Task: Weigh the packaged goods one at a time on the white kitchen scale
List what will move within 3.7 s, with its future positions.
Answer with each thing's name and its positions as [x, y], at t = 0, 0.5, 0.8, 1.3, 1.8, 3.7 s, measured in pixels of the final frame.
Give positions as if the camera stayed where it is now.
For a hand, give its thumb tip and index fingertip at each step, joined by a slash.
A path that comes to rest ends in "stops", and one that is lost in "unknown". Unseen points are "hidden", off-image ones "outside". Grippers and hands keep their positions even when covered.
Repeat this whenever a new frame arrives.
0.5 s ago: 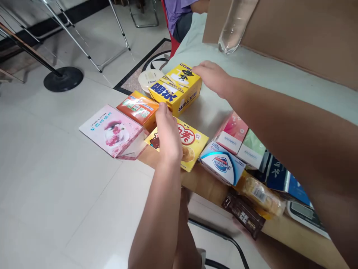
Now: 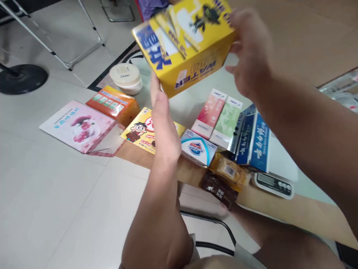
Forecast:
yellow COME ON WATER box: [186, 43] outside [353, 160] [345, 158] [344, 158] outside
left hand: [149, 83]/[167, 54] outside outside/[321, 154] [336, 192]/[321, 151] [329, 187]/[311, 148] outside
right hand: [233, 22]/[218, 33] outside outside outside/[334, 165] outside/[339, 165] unknown

